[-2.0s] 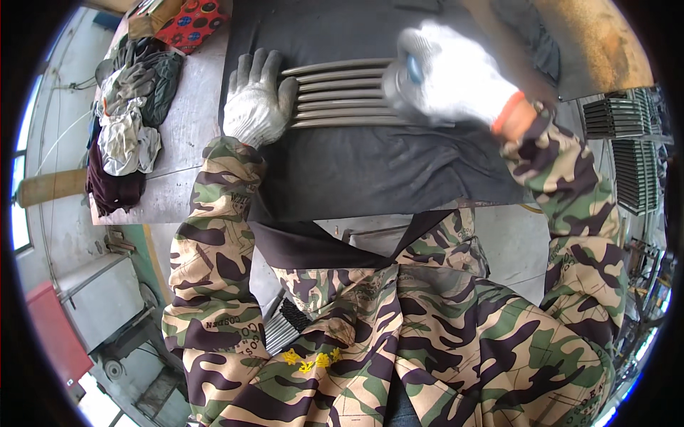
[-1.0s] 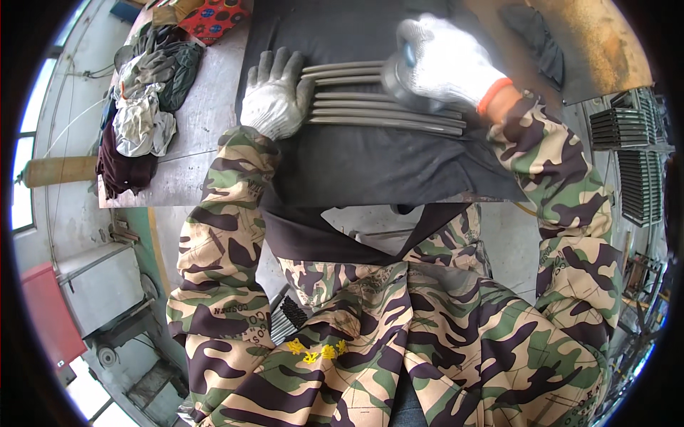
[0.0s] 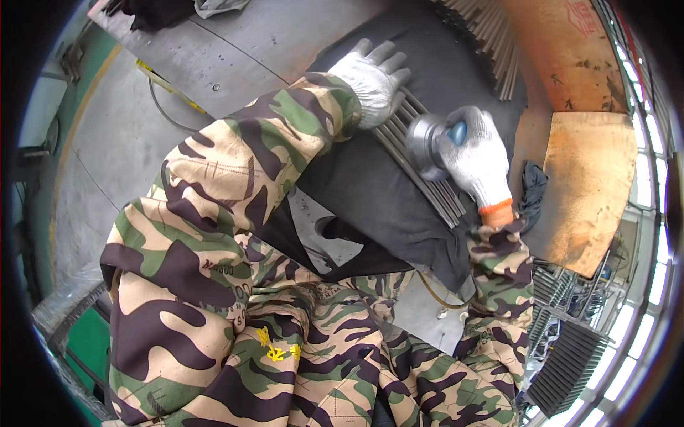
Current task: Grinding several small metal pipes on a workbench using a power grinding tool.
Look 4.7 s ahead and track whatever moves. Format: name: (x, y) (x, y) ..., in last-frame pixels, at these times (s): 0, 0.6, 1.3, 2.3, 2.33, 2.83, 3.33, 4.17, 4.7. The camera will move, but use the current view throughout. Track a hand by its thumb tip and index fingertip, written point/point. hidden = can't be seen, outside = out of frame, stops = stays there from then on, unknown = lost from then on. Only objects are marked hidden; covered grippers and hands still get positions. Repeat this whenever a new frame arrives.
blue pneumatic orbital sander: (438, 144) (446, 133) (453, 174) (457, 161) (454, 162) (464, 180) (479, 173) (484, 141) (481, 170)
bunch of small metal pipes: (400, 137) (403, 131) (396, 131) (404, 98) stops
left hand: (393, 94)/(401, 69) (395, 89)/(401, 71) (379, 87)/(387, 73) (415, 143)/(428, 130) (422, 170)/(431, 158) (474, 232)/(478, 228) (492, 209)/(493, 197) (477, 192)/(480, 200) (466, 214)/(461, 217)
right hand: (443, 132)/(454, 122) (449, 123)/(460, 113) (462, 166)/(471, 157) (466, 150)/(470, 143) (466, 147)/(470, 145) (467, 146)/(479, 143) (473, 124)/(484, 123) (495, 136)/(500, 123) (507, 161)/(498, 153)

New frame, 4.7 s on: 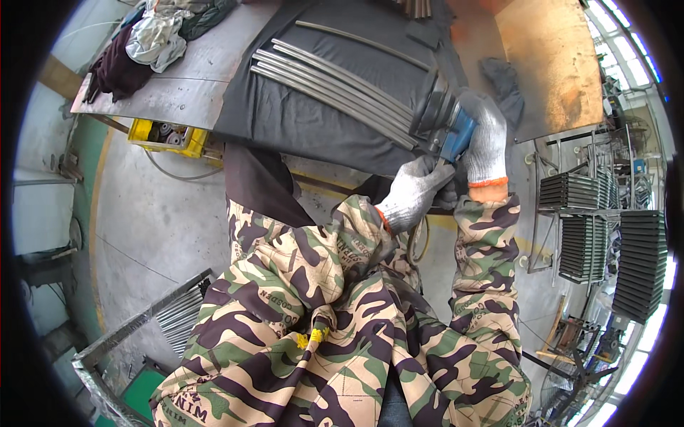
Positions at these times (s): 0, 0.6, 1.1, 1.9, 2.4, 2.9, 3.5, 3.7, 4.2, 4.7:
blue pneumatic orbital sander: (446, 117) (443, 121) (441, 122) (439, 127) (435, 128) (484, 124) (496, 144) (495, 148) (495, 134) (492, 131)
bunch of small metal pipes: (337, 88) (337, 88) (337, 88) (337, 88) (337, 88) (337, 88) (319, 95) (321, 91) (320, 88) (332, 86)
left hand: (448, 167)/(447, 172) (448, 170)/(446, 177) (448, 173)/(445, 182) (443, 178)/(442, 185) (439, 179)/(438, 183) (412, 204)/(408, 193) (328, 128)/(352, 89) (331, 119)/(354, 78) (325, 117)/(358, 48) (323, 118)/(343, 54)
right hand: (467, 96)/(458, 93) (465, 103)/(454, 99) (462, 108)/(452, 102) (462, 115)/(449, 105) (459, 114)/(446, 104) (502, 107)/(493, 99) (509, 131)/(509, 124) (506, 135)/(508, 127) (502, 127)/(512, 120) (500, 120)/(509, 114)

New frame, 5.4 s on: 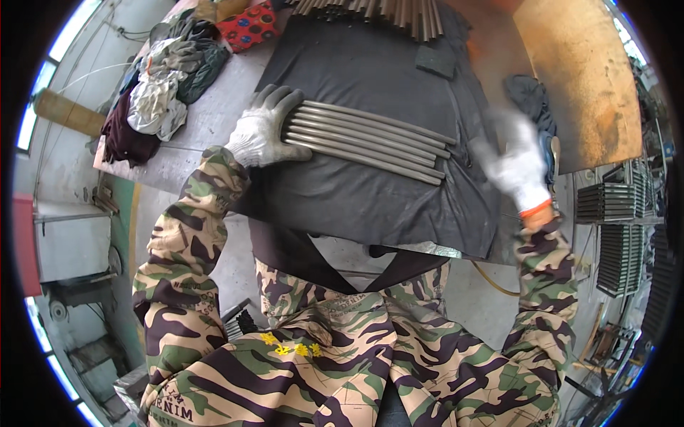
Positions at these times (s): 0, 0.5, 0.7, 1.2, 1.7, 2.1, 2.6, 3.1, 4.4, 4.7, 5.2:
bunch of small metal pipes: (353, 137) (351, 146) (351, 144) (357, 157) (345, 158) (338, 163) (305, 181) (459, 61) (359, 115) (360, 121) (357, 112)
left hand: (301, 153)/(295, 94) (307, 163)/(304, 112) (308, 160)/(300, 120) (306, 167)/(301, 146) (303, 163)/(303, 149) (277, 173)/(270, 155) (259, 199)/(256, 186) (385, 130)/(380, 102) (327, 125)/(317, 88) (326, 139)/(314, 94) (335, 121)/(318, 79)
right hand: (475, 143)/(492, 112) (410, 179)/(419, 131) (410, 178)/(418, 134) (404, 178)/(405, 154) (399, 172)/(395, 156) (430, 183)/(455, 141) (448, 229)/(469, 182) (393, 61)/(403, 34) (418, 142)/(419, 102) (419, 152)/(428, 105) (413, 137)/(423, 89)

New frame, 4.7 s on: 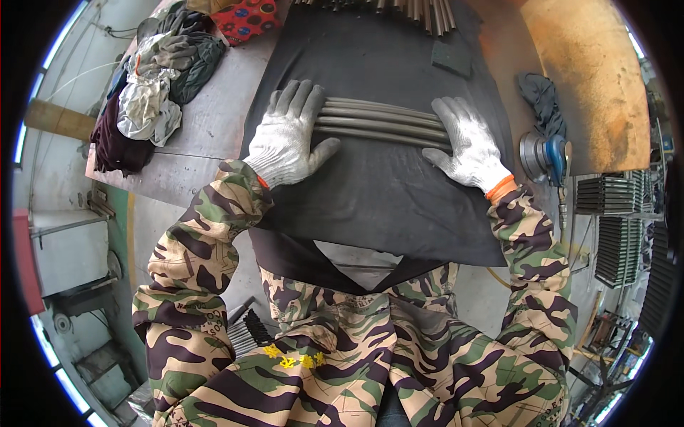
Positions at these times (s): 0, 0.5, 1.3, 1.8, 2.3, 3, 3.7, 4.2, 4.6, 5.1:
blue pneumatic orbital sander: (545, 157) (545, 157) (545, 157) (539, 147) (467, 132) (459, 117) (459, 119) (440, 130) (430, 119) (422, 129)
bunch of small metal pipes: (369, 121) (363, 109) (380, 122) (384, 122) (385, 113) (389, 113) (384, 114) (378, 116) (386, 110) (381, 116)
left hand: (330, 138)/(316, 88) (339, 117)/(319, 70) (338, 140)/(314, 82) (353, 127)/(328, 79) (364, 107)/(337, 71) (364, 99)/(336, 63) (355, 100)/(330, 68) (349, 99)/(321, 66) (360, 88)/(333, 58) (362, 94)/(340, 64)
right hand: (429, 151)/(440, 103) (423, 134)/(435, 84) (461, 104)/(459, 80) (539, 136)/(550, 125) (470, 123)/(478, 101) (463, 105)/(470, 86) (463, 105)/(472, 89) (443, 116)/(451, 96) (437, 101)/(444, 79) (429, 114)/(435, 90)

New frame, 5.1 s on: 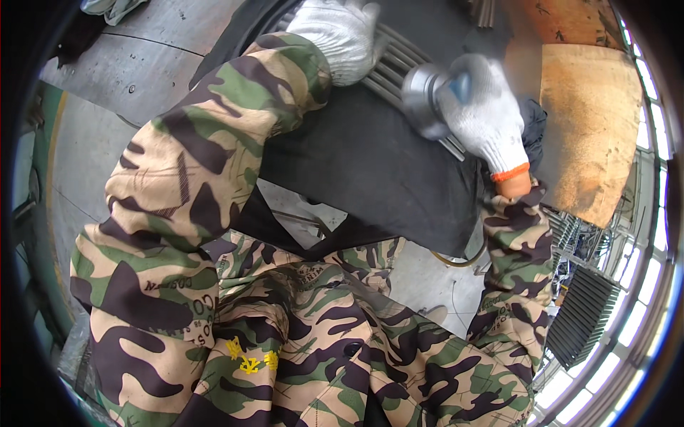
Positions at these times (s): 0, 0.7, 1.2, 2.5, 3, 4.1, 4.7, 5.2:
blue pneumatic orbital sander: (438, 97) (444, 92) (441, 108) (459, 117) (452, 115) (445, 117) (437, 105) (428, 89)
bunch of small metal pipes: (387, 66) (392, 65) (384, 78) (396, 78) (384, 72) (381, 80) (390, 79) (379, 71)
left hand: (380, 36)/outside (390, 26)/outside (375, 54)/(364, 7) (391, 49)/(389, 17) (371, 46)/(375, 12) (373, 40)/(368, 12) (388, 38)/(382, 2) (372, 25)/outside
right hand: (446, 86)/(457, 68) (456, 75)/(469, 60) (448, 95)/(459, 77) (461, 101)/(472, 95) (455, 101)/(463, 84) (451, 102)/(463, 87) (446, 92)/(459, 77) (438, 72)/(451, 58)

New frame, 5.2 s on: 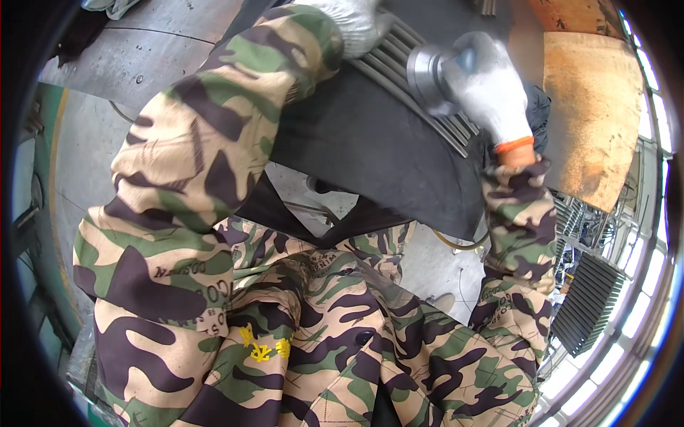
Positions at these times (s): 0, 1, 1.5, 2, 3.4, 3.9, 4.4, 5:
blue pneumatic orbital sander: (440, 75) (443, 97) (451, 115) (448, 110) (420, 105) (423, 107) (439, 110) (446, 122)
bunch of small metal pipes: (390, 60) (383, 61) (378, 71) (376, 70) (370, 71) (374, 74) (383, 76) (383, 78)
left hand: (382, 15)/outside (376, 16)/outside (358, 17)/outside (356, 23)/outside (367, 34)/(366, 8) (367, 30)/(361, 3) (382, 33)/(374, 3) (373, 34)/outside
right hand: (448, 59)/(461, 46) (467, 77)/(471, 73) (461, 104)/(473, 91) (467, 104)/(465, 85) (429, 96)/(435, 80) (432, 97)/(439, 82) (447, 101)/(454, 87) (456, 113)/(462, 100)

